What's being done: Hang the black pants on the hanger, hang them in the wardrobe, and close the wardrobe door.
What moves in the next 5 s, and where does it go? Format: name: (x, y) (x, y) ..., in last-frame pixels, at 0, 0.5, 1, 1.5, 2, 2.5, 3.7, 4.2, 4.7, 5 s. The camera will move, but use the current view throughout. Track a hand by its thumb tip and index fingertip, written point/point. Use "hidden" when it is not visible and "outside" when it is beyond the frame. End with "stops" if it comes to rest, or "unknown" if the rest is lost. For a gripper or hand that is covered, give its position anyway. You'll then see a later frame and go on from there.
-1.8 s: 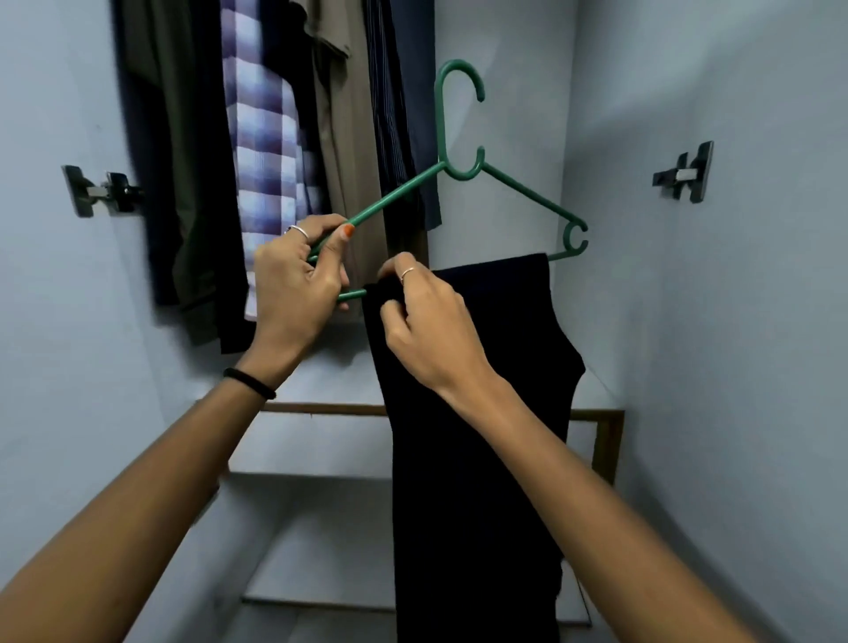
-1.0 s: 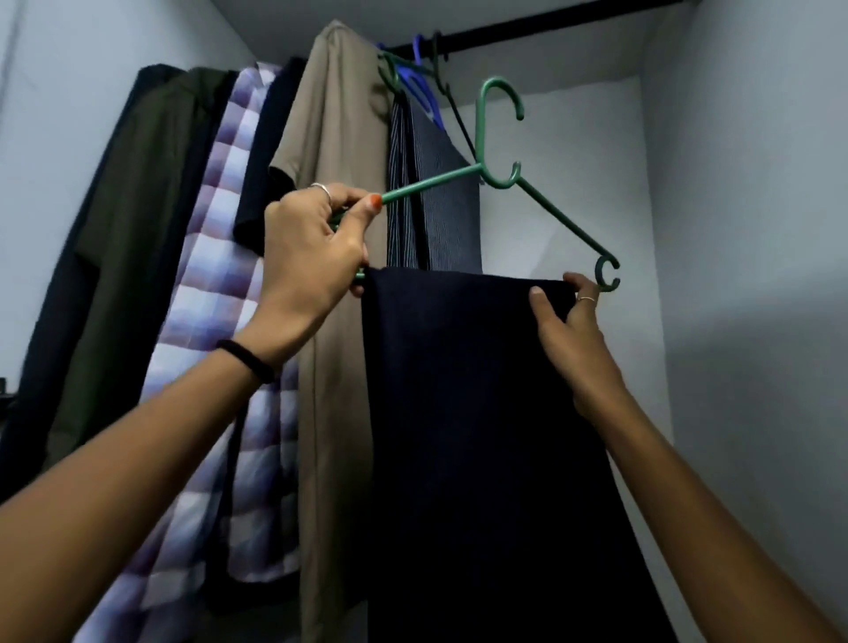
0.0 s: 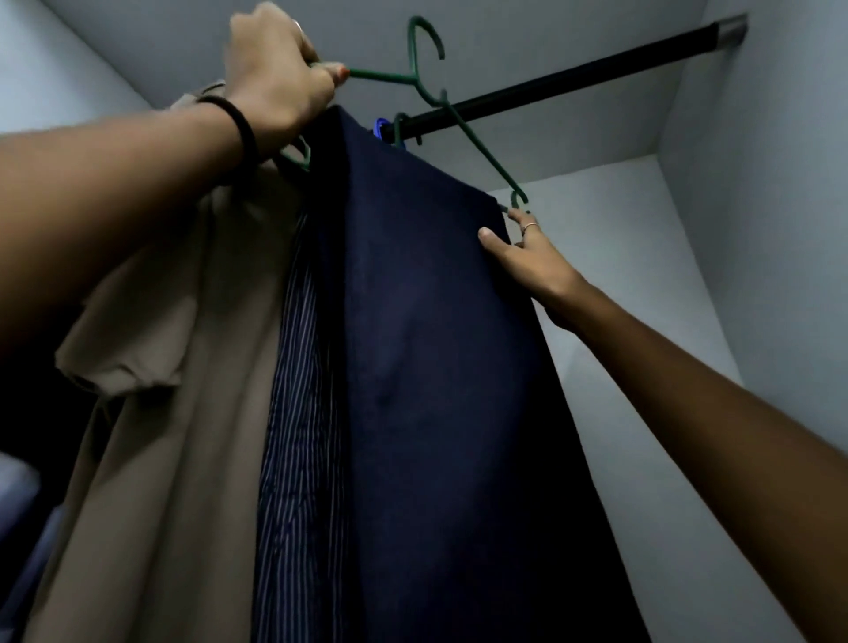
green plastic hanger: (427, 103) (439, 145) (452, 169) (505, 245) (505, 245) (505, 245) hidden hidden hidden hidden
black pants: (457, 398) (452, 414) (448, 427) (496, 563) (436, 564) stops
left hand: (348, 57)/(327, 79) (382, 99)/(356, 103) (399, 139)/(373, 145) (413, 231)/(349, 180) (407, 445)/(347, 344) unknown
right hand: (477, 224)/(503, 207) (468, 284)/(491, 265) (469, 308)/(491, 284) (494, 393)/(518, 356) (536, 567)/(552, 494) unknown

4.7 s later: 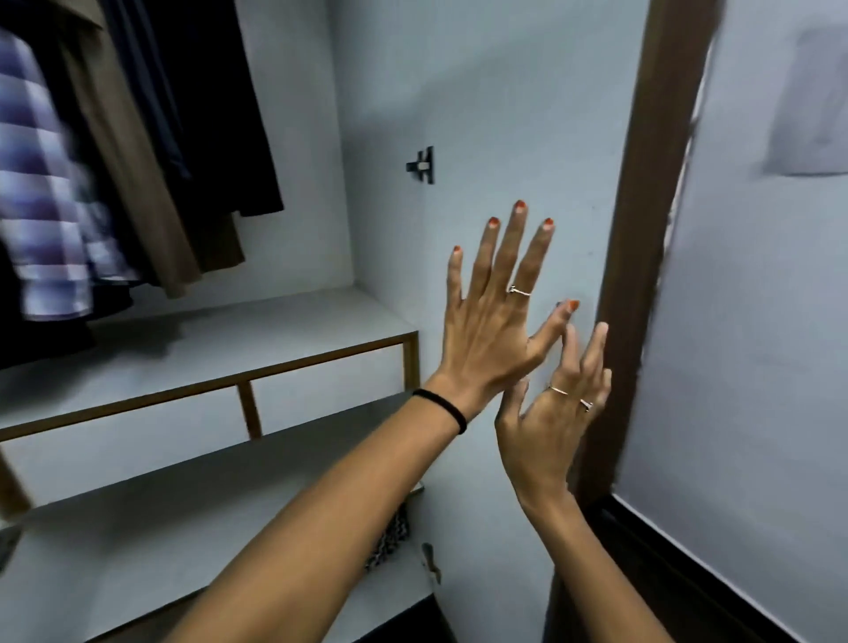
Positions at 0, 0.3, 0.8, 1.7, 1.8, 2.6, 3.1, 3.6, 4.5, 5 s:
wooden wardrobe door with keyhole: (523, 265) (523, 265) (520, 261) (373, 239) (359, 233) (318, 209) (321, 221) (118, 283) stops
left hand: (568, 303)/(538, 229) (616, 311)/(617, 233) (584, 308)/(600, 224) (293, 332)/(267, 256) (271, 341)/(245, 254) (235, 317)/(210, 239) (193, 317)/(183, 250) outside unknown
right hand: (523, 374)/(577, 328) (537, 373)/(607, 336) (560, 373)/(581, 341) (311, 383)/(316, 307) (293, 376)/(292, 300) (253, 345)/(250, 282) (249, 348)/(254, 280) outside outside outside

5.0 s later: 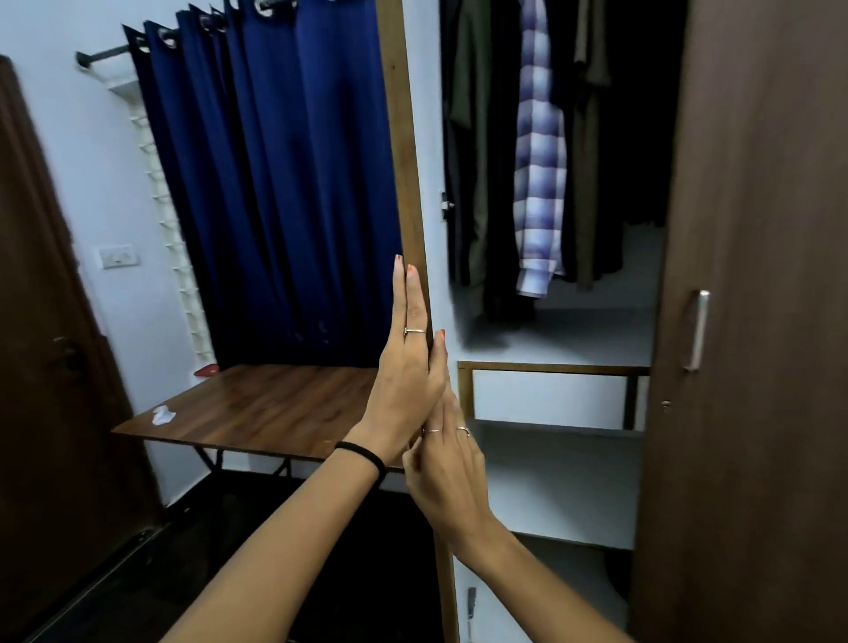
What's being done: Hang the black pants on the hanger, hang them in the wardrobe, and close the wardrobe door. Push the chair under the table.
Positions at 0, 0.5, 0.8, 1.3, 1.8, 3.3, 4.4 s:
plain wooden wardrobe door: (427, 265) (527, 269) (544, 242) (538, 229) (542, 225) (542, 225) hidden
left hand: (435, 330)/(402, 270) (623, 309)/(615, 252) (662, 294)/(662, 240) (681, 274)/(665, 234) (671, 273)/(663, 236) (361, 485)/(332, 463) unknown
right hand: (415, 446)/(431, 373) (596, 414)/(620, 358) (644, 380)/(698, 327) (645, 353)/(703, 289) (648, 337)/(684, 276) (411, 482)/(398, 421) outside

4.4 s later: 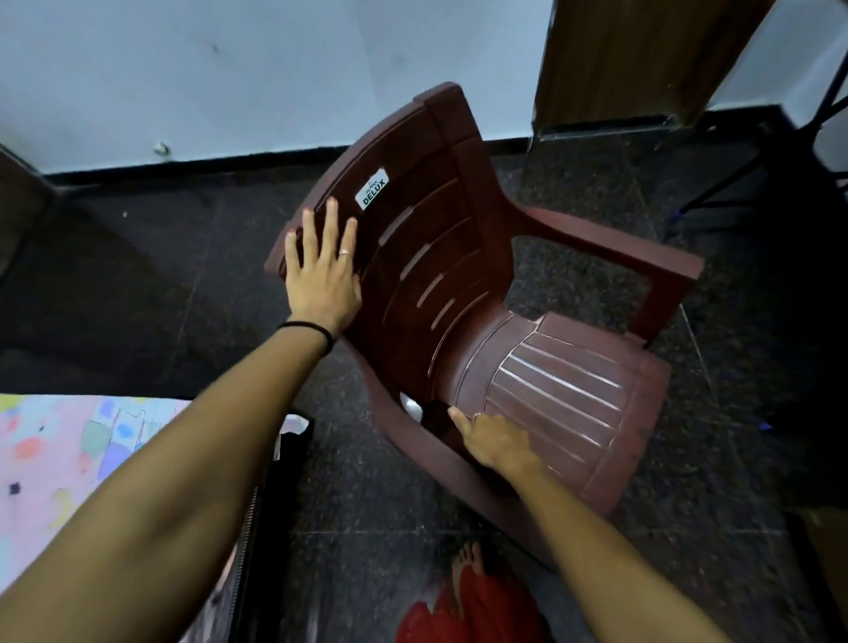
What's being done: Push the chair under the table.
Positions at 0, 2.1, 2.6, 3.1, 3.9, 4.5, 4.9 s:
maroon plastic chair: (484, 325) hidden hidden outside (815, 114) outside outside

